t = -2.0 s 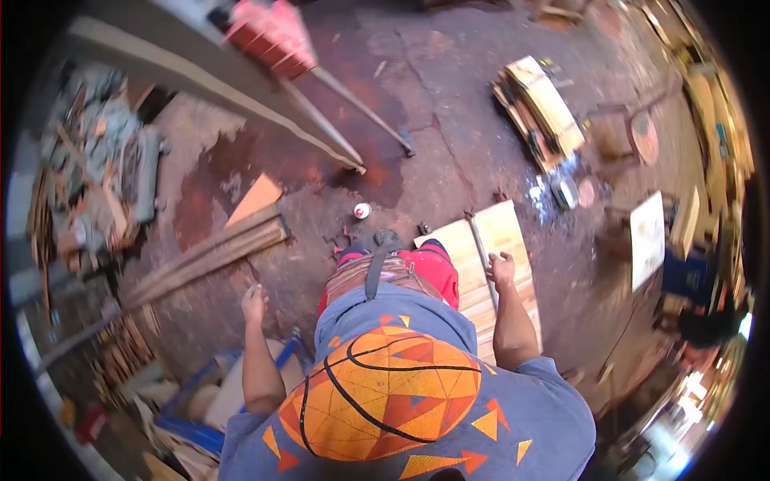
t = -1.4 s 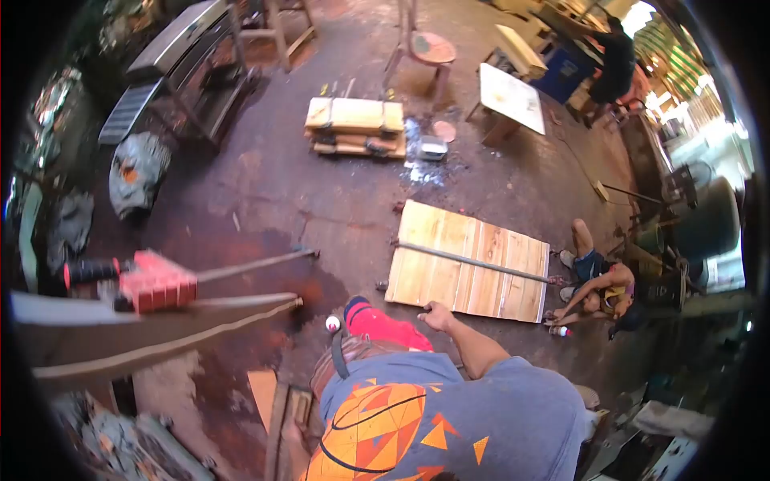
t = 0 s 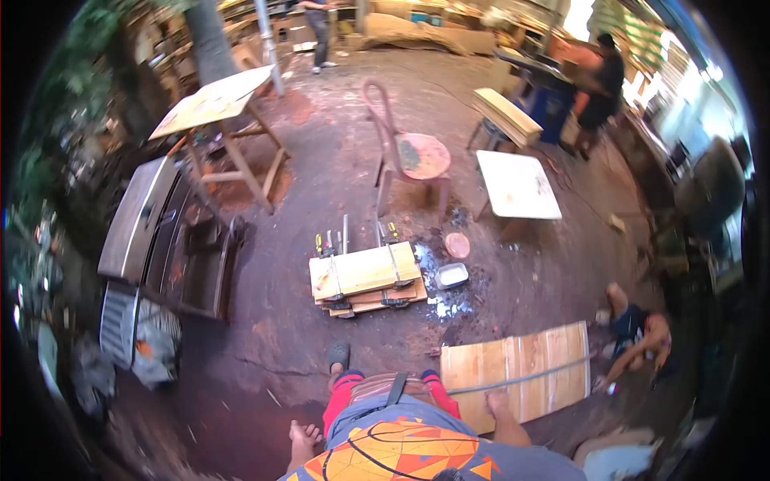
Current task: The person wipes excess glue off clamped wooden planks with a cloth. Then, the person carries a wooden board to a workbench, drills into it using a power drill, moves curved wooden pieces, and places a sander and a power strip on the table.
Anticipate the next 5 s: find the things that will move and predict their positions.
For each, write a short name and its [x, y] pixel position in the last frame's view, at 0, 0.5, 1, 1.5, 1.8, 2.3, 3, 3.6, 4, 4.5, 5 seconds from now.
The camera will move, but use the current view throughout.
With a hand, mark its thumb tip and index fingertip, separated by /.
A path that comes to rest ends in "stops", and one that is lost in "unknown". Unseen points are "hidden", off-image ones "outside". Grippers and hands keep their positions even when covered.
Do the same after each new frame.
white cloth: hidden hidden hidden hidden hidden hidden hidden hidden hidden [460, 268] [447, 278]
left hand: [293, 420]/[305, 426] [261, 311]/[258, 316] [310, 321]/[308, 321] [300, 324]/[298, 327] [307, 328]/[304, 329] [304, 326]/[301, 327] [312, 321]/[310, 324] [300, 321]/[297, 319] [357, 287]/[355, 280] [462, 297]/[463, 290] [452, 293]/[453, 288]
right hand: [485, 392]/[496, 390] [415, 401]/[431, 404] [407, 436]/[419, 443] [417, 425]/[428, 432] [424, 418]/[435, 426] [417, 426]/[428, 436] [408, 432]/[419, 440] [414, 431]/[422, 438] [441, 412]/[452, 417] [456, 284]/[460, 283] [448, 277]/[449, 274]

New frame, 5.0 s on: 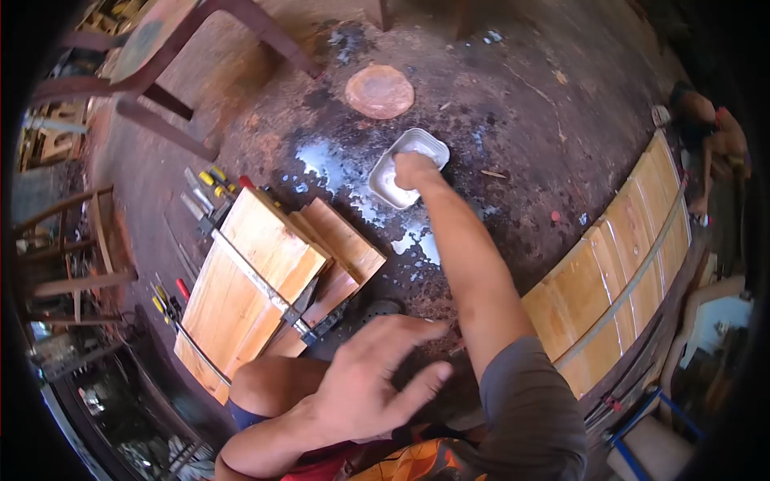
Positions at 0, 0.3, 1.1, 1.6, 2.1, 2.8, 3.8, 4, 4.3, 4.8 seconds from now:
white cloth: [401, 183] [403, 173] [405, 163] [403, 154] [420, 165] [540, 370] [489, 325] [525, 378] [477, 312] [544, 396]
left hand: [445, 372]/[437, 333] [449, 407]/[446, 358] [450, 435]/[451, 401] [455, 440]/[457, 410] [474, 445]/[474, 421] [602, 360]/[610, 340] [563, 449]/[568, 428] [547, 468]/[552, 449] [543, 465]/[547, 448] [578, 466]/[588, 451]
right hand: [401, 178]/[399, 166] [403, 176]/[398, 151] [403, 156]/[400, 147] [389, 149]/[401, 148] [409, 165]/[417, 145] [537, 376]/[544, 368] [496, 343]/[500, 329] [527, 388]/[530, 378] [488, 330]/[491, 319] [550, 406]/[552, 400]

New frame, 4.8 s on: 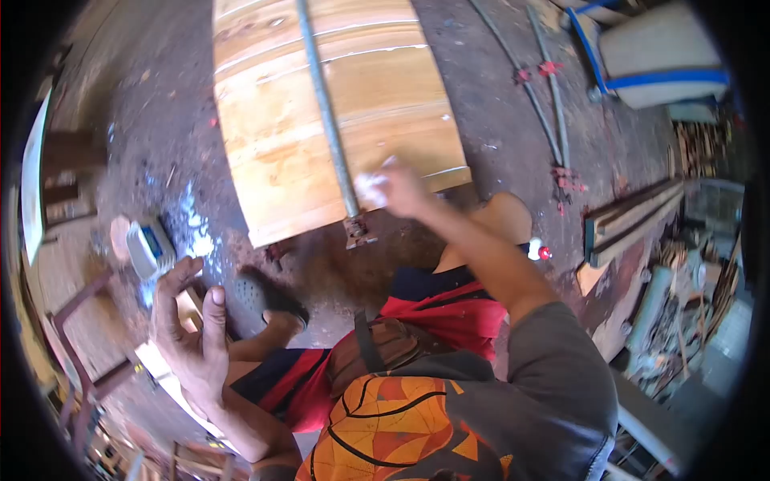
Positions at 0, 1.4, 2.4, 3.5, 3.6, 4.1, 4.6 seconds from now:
white cloth: [372, 188] [406, 149] [406, 149] [405, 117] [365, 117] [345, 49] [422, 29]
left hand: [210, 288]/[189, 265] [226, 265]/[208, 248] [234, 269]/[214, 255] [233, 145]/[216, 146] [242, 130]/[219, 133] [259, 121]/[232, 121] [260, 118]/[232, 120]
right hand: [376, 188]/[370, 183] [463, 166]/[473, 154] [435, 133]/[441, 114] [404, 122]/[409, 118] [378, 118]/[382, 112] [347, 50]/[354, 47] [416, 34]/[424, 38]

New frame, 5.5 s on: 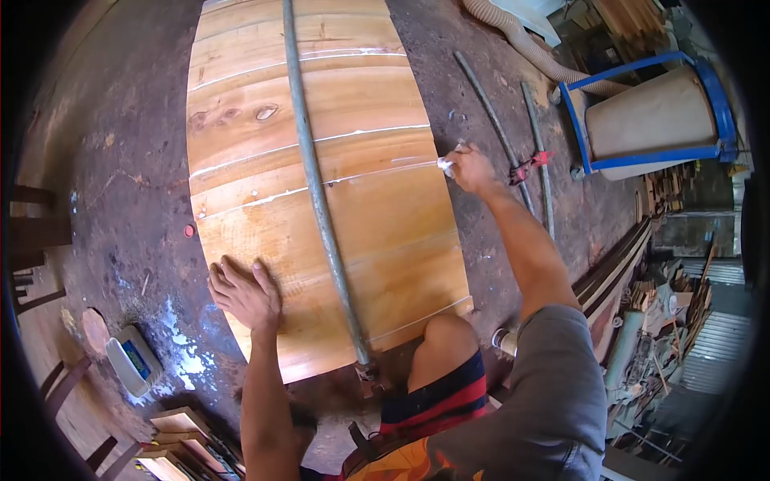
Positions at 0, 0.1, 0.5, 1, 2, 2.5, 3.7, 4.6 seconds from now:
white cloth: [448, 165] [437, 160] [395, 162] [331, 176] [337, 113] [382, 127] [199, 214] [277, 194]
right hand: [449, 165]/[437, 160] [443, 166]/[434, 158] [401, 169]/[392, 163] [344, 193]/[332, 186] [339, 123]/[345, 126] [404, 127]/[412, 121] [215, 225]/[206, 219] [294, 198]/[289, 190]

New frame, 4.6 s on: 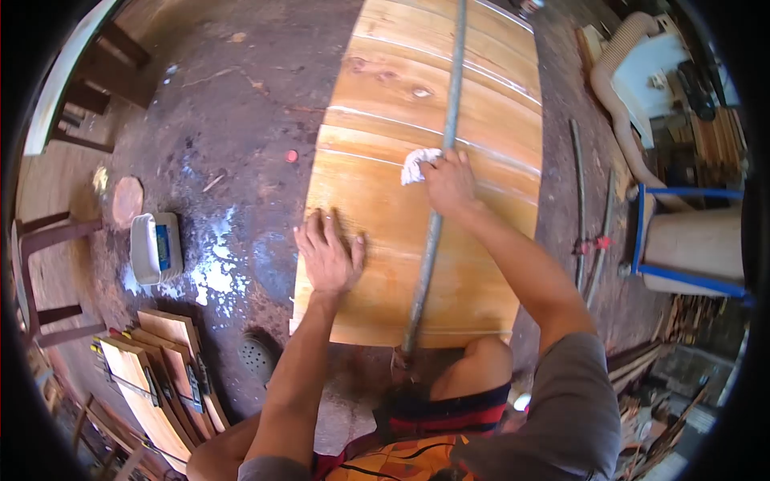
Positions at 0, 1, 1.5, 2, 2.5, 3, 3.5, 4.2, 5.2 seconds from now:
white cloth: [417, 165] [147, 234] [189, 223] [207, 220] [203, 229] hidden hidden [411, 164] [415, 136]
white plastic tub with blue label: [155, 248] [147, 245] [200, 245] [218, 237] [211, 240] [215, 245] stops
left hand: [360, 234]/[328, 209] [350, 247]/[328, 222] [349, 244]/[324, 221] [354, 244]/[332, 222] [355, 244]/[330, 222] [358, 239]/[333, 217] stops
right hand: [430, 176]/[426, 167] [157, 276]/[155, 271] [195, 250]/[197, 244] [215, 249]/[214, 240] [209, 259]/[208, 248] [191, 243]/[202, 238] [193, 243]/[204, 240] [421, 178]/[428, 159] [433, 126]/[425, 117]

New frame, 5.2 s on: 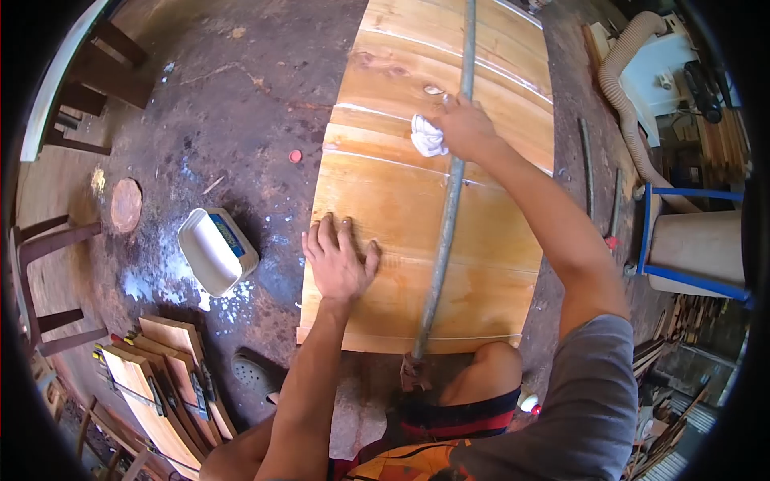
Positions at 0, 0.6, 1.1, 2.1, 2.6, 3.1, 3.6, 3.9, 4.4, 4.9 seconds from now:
white cloth: [427, 136] [367, 105] [305, 87] [548, 158] [508, 120] [571, 173] [520, 148] [517, 155] [510, 167] [504, 178]
right hand: [446, 126]/[438, 117] [389, 113]/[387, 106] [326, 96]/[327, 80] [539, 169]/[539, 169] [502, 132]/[504, 133] [578, 175]/[578, 181] [525, 143]/[529, 144] [554, 164]/[554, 169] [550, 148]/[547, 158] [517, 187]/[520, 189]

